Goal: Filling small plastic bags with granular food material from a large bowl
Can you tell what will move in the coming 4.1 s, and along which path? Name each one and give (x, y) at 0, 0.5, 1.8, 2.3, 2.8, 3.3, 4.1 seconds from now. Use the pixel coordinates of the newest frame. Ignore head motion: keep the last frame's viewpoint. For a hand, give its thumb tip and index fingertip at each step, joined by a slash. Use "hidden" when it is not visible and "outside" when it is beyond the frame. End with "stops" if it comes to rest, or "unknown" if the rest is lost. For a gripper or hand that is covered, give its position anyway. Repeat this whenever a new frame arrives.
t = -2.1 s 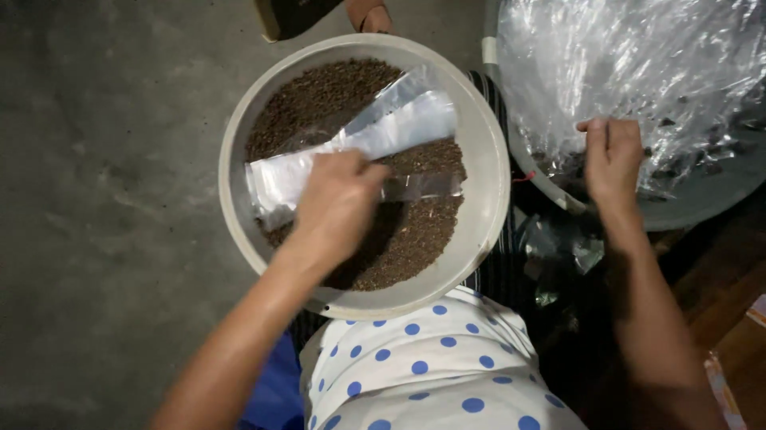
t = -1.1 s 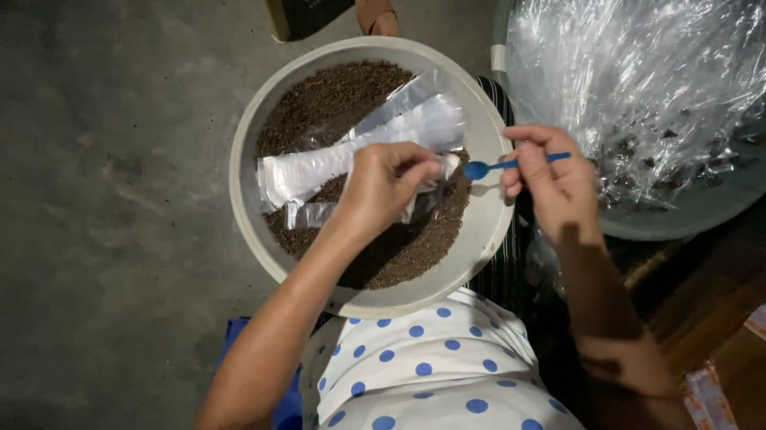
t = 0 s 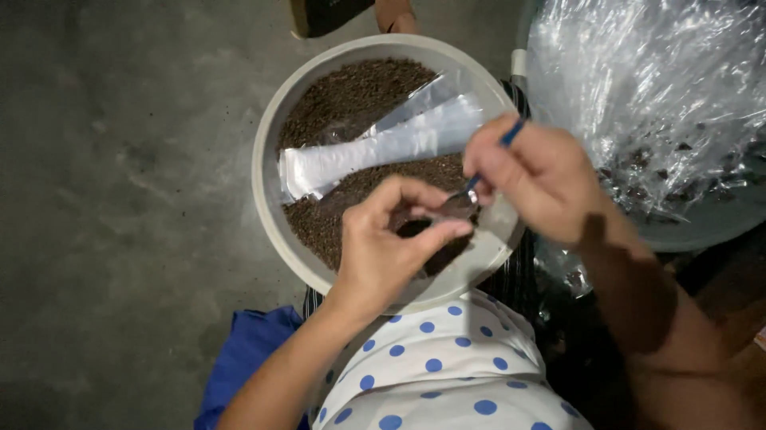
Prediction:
small blue plastic spoon: (488, 161) hidden (507, 193) (510, 225) (672, 158) (592, 178) hidden
narrow clear plastic bag: (437, 221) (456, 176) (470, 204) (441, 151) (644, 133) hidden hidden
narrow clear plastic bag: hidden hidden hidden (425, 198) (389, 209) (385, 206) (440, 178)
left hand: (466, 230)/(441, 204) (503, 196)/(476, 144) (471, 206)/(471, 195) (392, 68)/(385, 79) (474, 197)/(478, 194) (472, 193)/(479, 187) (504, 166)/(513, 148)
right hand: (497, 145)/(480, 161) (453, 195)/(442, 167) (478, 204)/(475, 212) (491, 214)/(484, 218) (665, 144)/(652, 140) (615, 144)/(569, 154) (453, 179)/(458, 190)

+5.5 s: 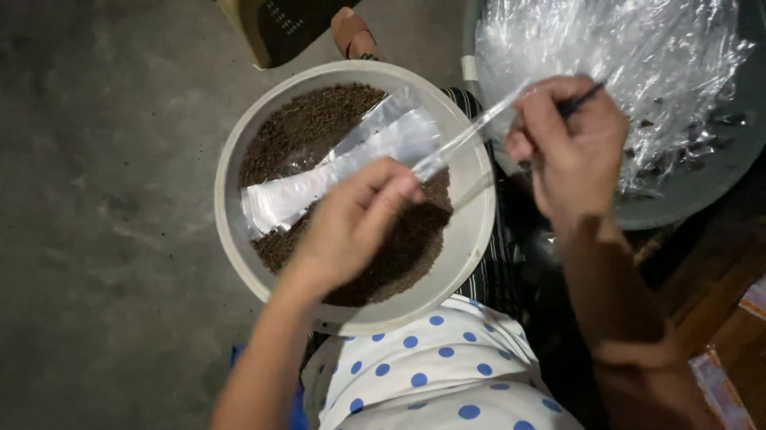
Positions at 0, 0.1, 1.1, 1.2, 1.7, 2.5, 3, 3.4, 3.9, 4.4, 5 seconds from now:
small blue plastic spoon: (572, 105) (533, 164) (463, 170) (441, 213) (465, 221) (533, 159) (571, 125) (444, 197) (461, 176) (491, 141) (482, 156)
narrow clear plastic bag: (467, 134) (422, 151) (427, 190) (406, 224) (366, 152) (512, 126) hidden hidden hidden hidden hidden
narrow clear plastic bag: hidden hidden hidden hidden hidden (388, 148) (353, 177) (407, 185) (327, 199) (397, 257) (405, 228)
left hand: (405, 184)/(416, 193) (378, 161)/(382, 157) (410, 206)/(415, 194) (401, 200)/(403, 195) (279, 66)/(287, 91) (407, 159)/(407, 143) (421, 175)/(424, 171) (434, 175)/(433, 168) (381, 205)/(329, 192) (431, 226)/(404, 198) (395, 175)/(406, 171)
right hand: (525, 97)/(515, 123) (488, 149)/(476, 164) (425, 189)/(425, 191) (416, 218)/(418, 227) (441, 218)/(438, 226) (512, 141)/(521, 129) (550, 116)/(544, 111) (438, 183)/(428, 147) (381, 190)/(386, 215) (479, 145)/(452, 159) (487, 141)/(474, 144)

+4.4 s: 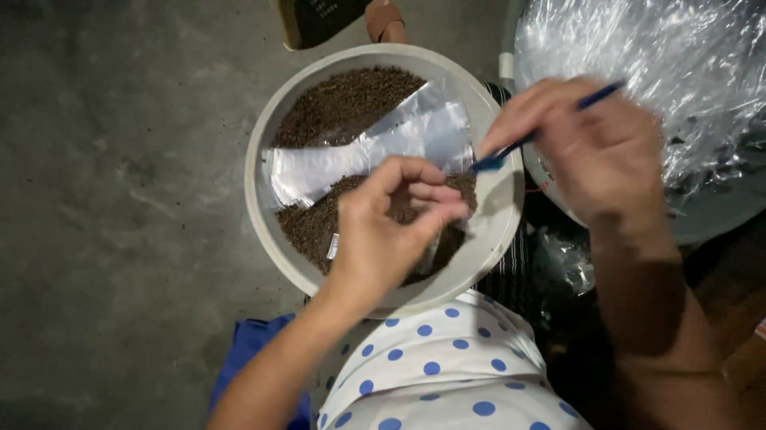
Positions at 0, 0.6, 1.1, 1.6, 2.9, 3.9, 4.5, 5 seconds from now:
small blue plastic spoon: (545, 127) (521, 147) (495, 150) (468, 153) (621, 92) (482, 194) (532, 205) (583, 166)
narrow clear plastic bag: (429, 239) (426, 217) (415, 172) (421, 228) (495, 123) (438, 198) (429, 130) (555, 136)
narrow clear plastic bag: hidden hidden hidden hidden hidden (434, 206) (434, 206) (395, 203)
left hand: (467, 211)/(441, 180) (422, 162)/(433, 159) (452, 168)/(444, 157) (434, 230)/(409, 220) (426, 159)/(437, 174) (438, 180)/(433, 172) (366, 46)/(368, 47) (367, 220)/(371, 218)
right hand: (533, 130)/(499, 143) (527, 132)/(513, 134) (391, 149)/(378, 145) (466, 124)/(451, 147) (558, 81)/(552, 98) (453, 194)/(456, 211) (504, 192)/(500, 193) (558, 156)/(564, 140)

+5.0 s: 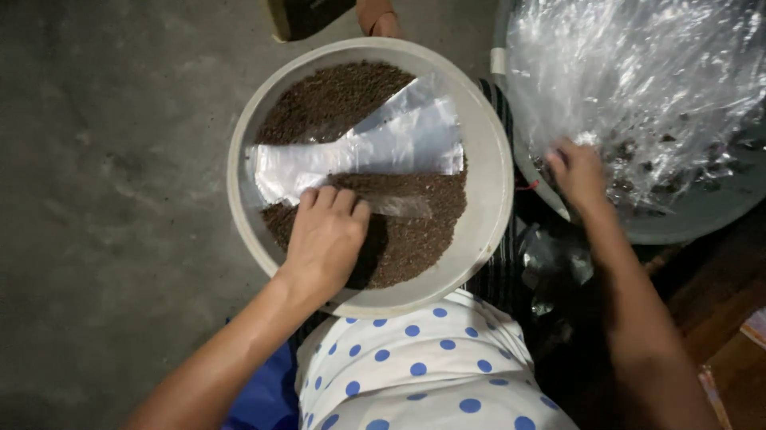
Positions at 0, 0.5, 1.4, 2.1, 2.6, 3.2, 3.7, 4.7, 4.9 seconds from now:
small blue plastic spoon: (572, 169) (617, 135) hidden hidden (599, 107) (463, 153) (481, 175) (636, 130) (599, 125)
narrow clear plastic bag: (383, 205) (359, 206) (391, 202) (414, 208) (496, 133) (437, 184) (443, 194) (597, 128) hidden
left hand: (355, 222)/(360, 220) (415, 214)/(419, 206) (435, 198)/(400, 178) (444, 173)/(413, 151) (435, 178)/(443, 183) (413, 179)/(428, 183) (437, 198)/(434, 180) (434, 165)/(435, 171) (438, 164)/(441, 165)
right hand: (551, 157)/(557, 142) (601, 125)/(583, 130) (413, 179)/(412, 194) (476, 143)/(451, 129) (536, 94)/(532, 126) (429, 151)/(445, 152) (448, 186)/(442, 185) (622, 126)/(601, 127) (589, 112)/(553, 126)

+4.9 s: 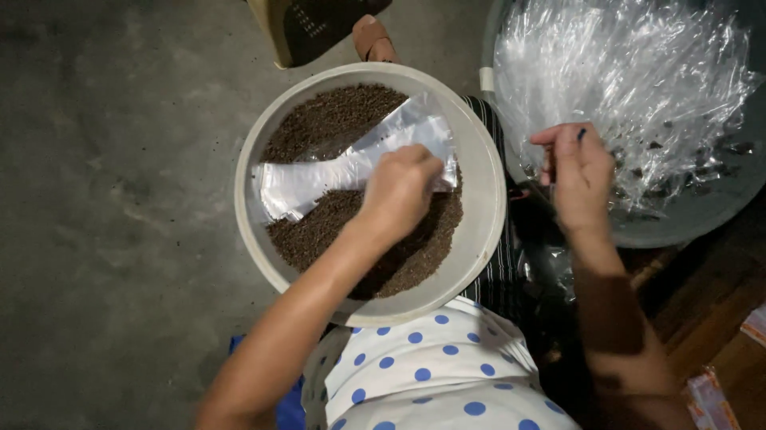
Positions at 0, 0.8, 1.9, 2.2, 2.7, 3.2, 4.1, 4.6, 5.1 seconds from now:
small blue plastic spoon: (580, 137) (461, 196) (425, 188) (415, 186) (482, 160) (580, 120) (468, 175) (467, 233) (618, 149)
narrow clear plastic bag: (365, 174) (432, 178) (378, 193) (377, 242) (404, 219) (479, 154) (427, 188) (366, 149) (581, 146)
left hand: (433, 178)/(436, 180) (435, 167)/(443, 149) (396, 198)/(377, 187) (387, 229)/(369, 220) (410, 173)/(385, 157) (394, 180)/(411, 189) (420, 202)/(420, 191) (291, 61)/(293, 80) (444, 219)/(444, 224)
right hand: (569, 126)/(538, 140) (465, 171)/(452, 154) (376, 195)/(375, 200) (412, 174)/(408, 188) (451, 197)/(415, 189) (528, 112)/(523, 128) (435, 189)/(429, 192) (446, 223)/(441, 228) (605, 145)/(581, 153)

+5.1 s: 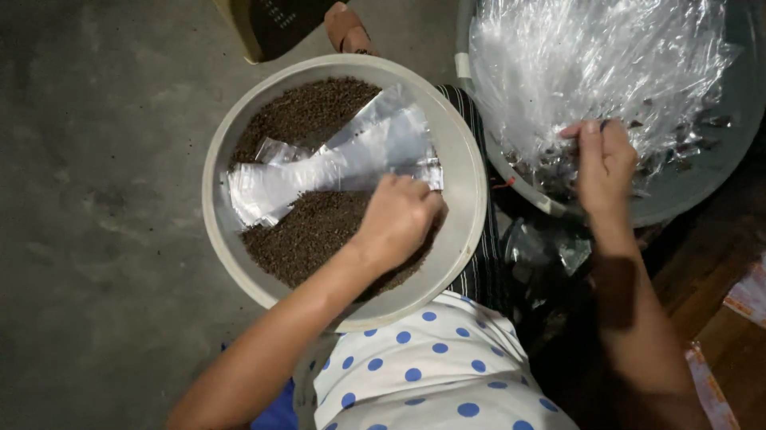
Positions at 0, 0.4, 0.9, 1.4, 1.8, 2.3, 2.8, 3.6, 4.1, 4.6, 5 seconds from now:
small blue plastic spoon: (602, 127) (513, 161) (407, 158) (441, 161) (464, 167) (494, 175) (435, 153) (453, 214) (585, 122) (476, 149) (387, 171)
narrow clear plastic bag: (365, 201) (361, 208) (387, 200) (381, 238) (366, 203) (398, 162) (402, 179) (350, 133) (561, 109) hidden hidden
narrow clear plastic bag: hidden hidden hidden hidden hidden hidden hidden hidden (360, 170) (377, 174) (337, 213)
left hand: (429, 210)/(429, 214) (429, 214)/(430, 216) (408, 203)/(383, 198) (424, 234)/(399, 221) (392, 152)/(352, 140) (350, 150)/(355, 155) (385, 175)/(398, 173) (267, 41)/(274, 54) (428, 180)/(426, 181) (397, 165)/(406, 152) (368, 220)/(311, 205)
right hand: (588, 123)/(565, 133) (519, 139)/(497, 147) (390, 197)/(389, 191) (438, 144)/(426, 162) (381, 223)/(368, 211) (471, 164)/(450, 169) (405, 160)/(417, 162) (429, 201)/(426, 209) (571, 113)/(574, 103) (374, 184)/(373, 179) (380, 192)/(387, 207)

